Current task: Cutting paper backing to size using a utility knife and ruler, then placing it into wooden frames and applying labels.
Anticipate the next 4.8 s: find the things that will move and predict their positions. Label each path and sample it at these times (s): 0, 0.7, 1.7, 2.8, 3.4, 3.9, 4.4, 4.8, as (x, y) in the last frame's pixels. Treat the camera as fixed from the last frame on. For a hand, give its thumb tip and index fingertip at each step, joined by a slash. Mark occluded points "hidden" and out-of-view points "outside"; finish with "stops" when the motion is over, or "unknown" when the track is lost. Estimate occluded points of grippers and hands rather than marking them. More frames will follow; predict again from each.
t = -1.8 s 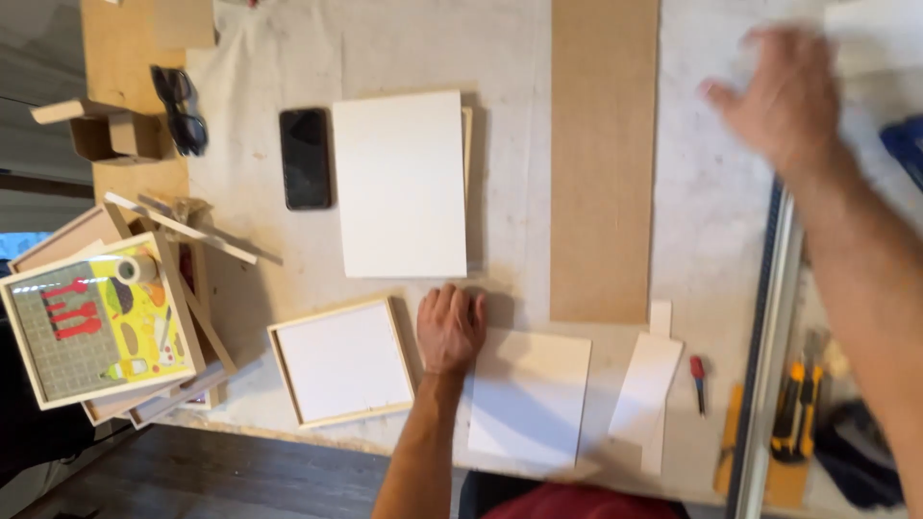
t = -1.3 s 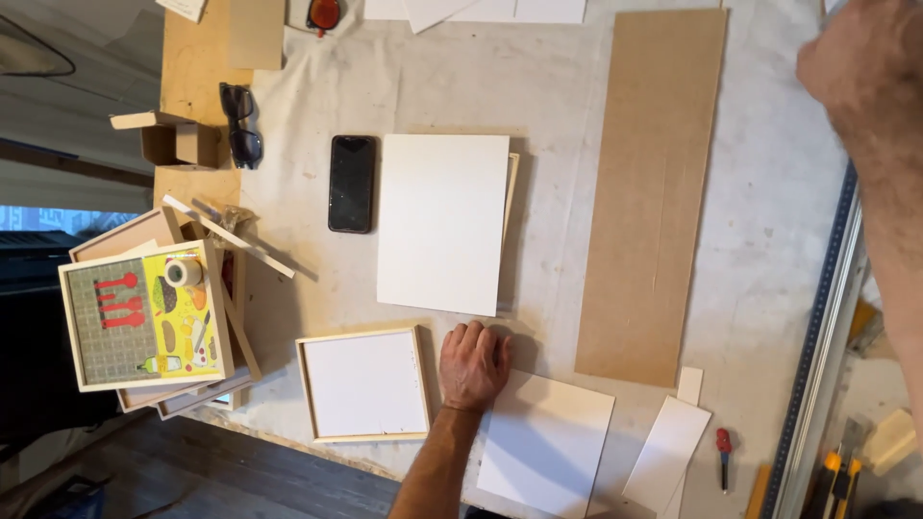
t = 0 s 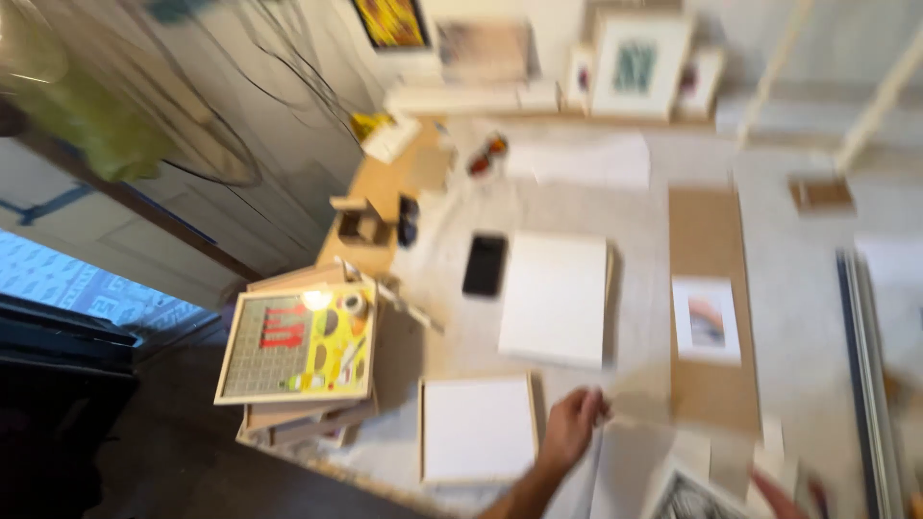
rainbow art card: (707, 320) (704, 319) (685, 336) (685, 336) (685, 336) (677, 389) (668, 445) (661, 491)
black-and-white print: hidden (378, 459) (482, 508) (460, 452) (486, 434) stops
small wooden frame with white backing: (477, 428) (477, 428) (500, 424) (508, 431) stops
clear plastic sleeve with yellow sticker: (707, 320) (704, 319) (685, 336) (685, 336) (685, 336) (677, 389) (668, 445) (661, 491)
left hand: (592, 392)/(602, 417) (374, 493)/(371, 481) outside/(481, 518) (448, 472)/(443, 464) (448, 449)/(443, 432) (423, 508)/(410, 496) (470, 497)/(458, 485) (530, 512)/(535, 499)

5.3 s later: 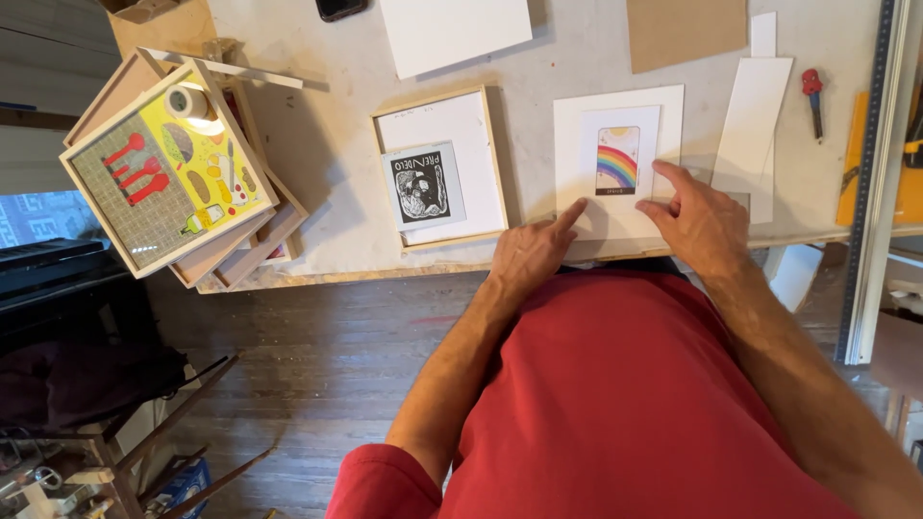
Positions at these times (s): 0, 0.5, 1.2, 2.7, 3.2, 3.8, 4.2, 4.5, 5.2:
left hand: (572, 236)/(586, 203) (571, 235)/(588, 205) (577, 239)/(586, 217) (575, 243)/(582, 222) (569, 244)/(577, 218) (570, 245)/(577, 218) (571, 245)/(580, 218) (577, 244)/(580, 220) (588, 225)/(564, 189)
right hand: (645, 204)/(660, 167) (648, 203)/(658, 166) (664, 198)/(684, 175) (658, 196)/(672, 180) (664, 196)/(676, 182) (661, 199)/(673, 184) (659, 198)/(669, 185) (653, 203)/(659, 188) (666, 197)/(667, 200)

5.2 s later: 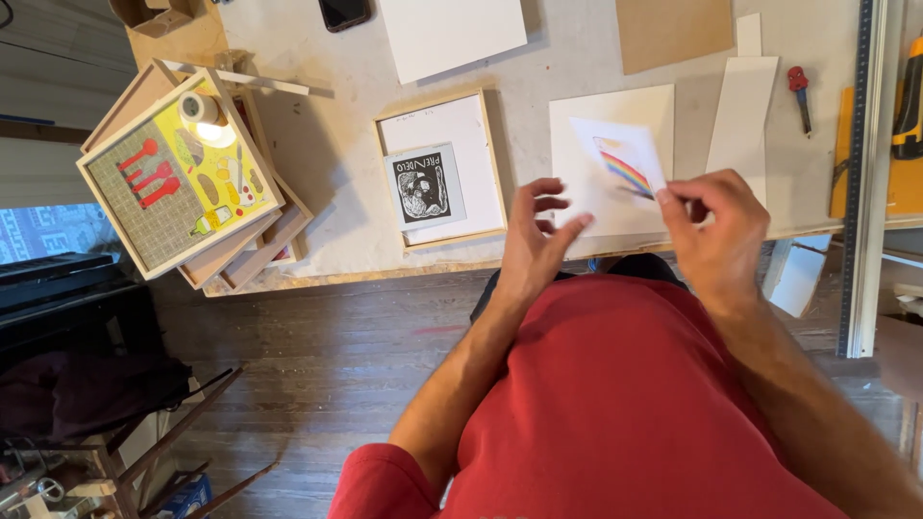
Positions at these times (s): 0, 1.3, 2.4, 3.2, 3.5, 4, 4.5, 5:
rainbow art card: (622, 164) (625, 226) (642, 247) (597, 228) (583, 265) (576, 291) (582, 283) (569, 281)
clear plastic sleeve with yellow sticker: (622, 164) (622, 222) (640, 242) (600, 224) (589, 262) (581, 289) (586, 283) (575, 280)
left hand: (586, 220)/(561, 187) (564, 195)/(563, 195) (601, 213)/(596, 222) (583, 216)/(590, 203) (587, 233)/(587, 227) (582, 253)/(587, 247) (609, 255)/(572, 258) (584, 248)/(576, 248)
right hand: (660, 192)/(661, 195) (656, 196)/(652, 175) (634, 226)/(628, 180) (628, 206)/(688, 131) (614, 216)/(603, 198) (625, 253)/(624, 261) (641, 238)/(638, 262) (623, 259)/(614, 263)

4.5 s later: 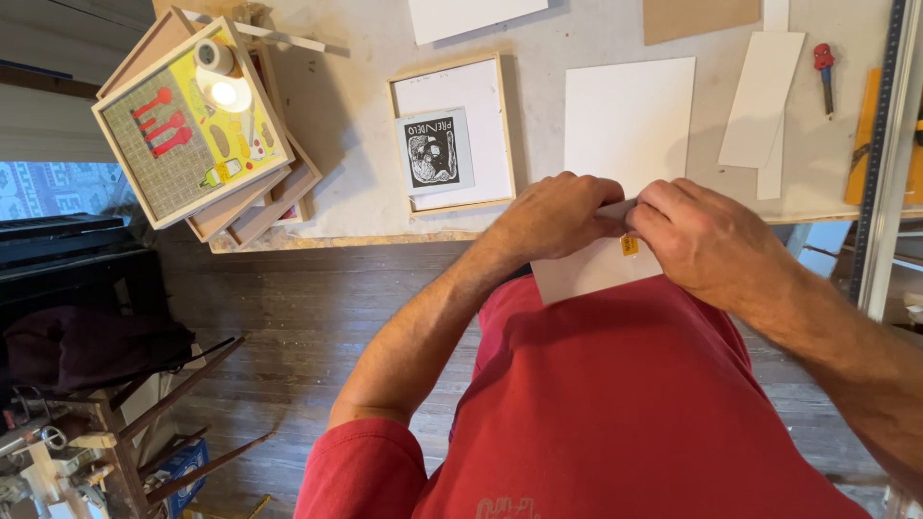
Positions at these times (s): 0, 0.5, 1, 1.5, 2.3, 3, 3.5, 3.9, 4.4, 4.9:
rainbow art card: (597, 252) (585, 248) (589, 239) (582, 246) (586, 243) (584, 225) (628, 202) (639, 175) (665, 186) (734, 174)
clear plastic sleeve with yellow sticker: (601, 252) (591, 247) (593, 239) (588, 246) (590, 244) (599, 220) (640, 197) (647, 174) (663, 186) (719, 176)
left hand: (628, 224)/(590, 226) (603, 216)/(594, 217) (608, 206)/(598, 203) (603, 224)/(590, 210) (611, 224)/(598, 202) (596, 221)/(587, 197) (597, 205)/(591, 180) (574, 197)/(567, 196) (580, 197)/(582, 199) (665, 184)/(670, 185)
right hand: (662, 208)/(657, 232) (642, 226)/(633, 230) (625, 236)/(648, 223) (621, 235)/(635, 236) (621, 231)/(654, 238) (650, 212)/(661, 173) (711, 168)/(716, 157) (725, 170)/(740, 170) (752, 187)/(750, 168) (772, 172)/(754, 168)

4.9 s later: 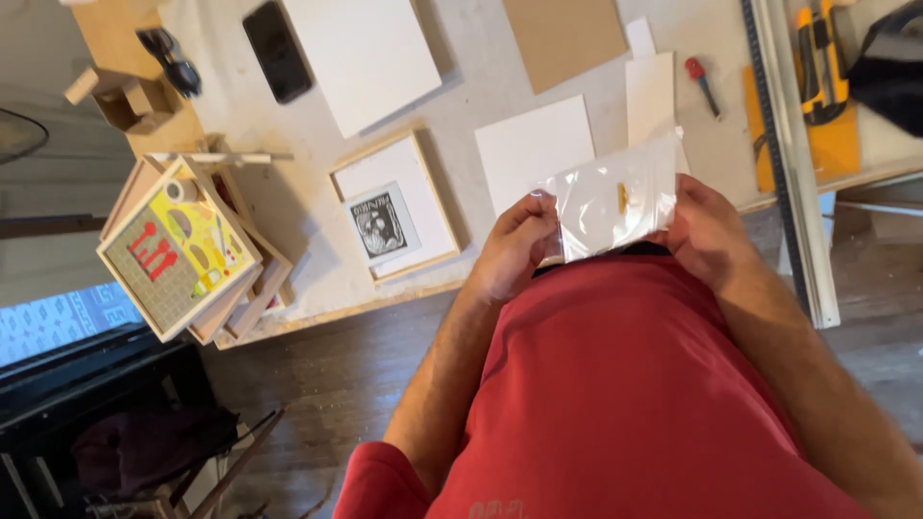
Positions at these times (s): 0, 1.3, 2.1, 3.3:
rainbow art card: (617, 199) (734, 147) (532, 174) (605, 197)
clear plastic sleeve with yellow sticker: (609, 202) outside hidden hidden
left hand: (552, 224)/(557, 223) outside (513, 288)/(510, 299) (684, 321)/(663, 315)
right hand: (663, 184)/(649, 183) (787, 157)/(803, 142) (523, 133)/(519, 132) (818, 378)/(814, 374)

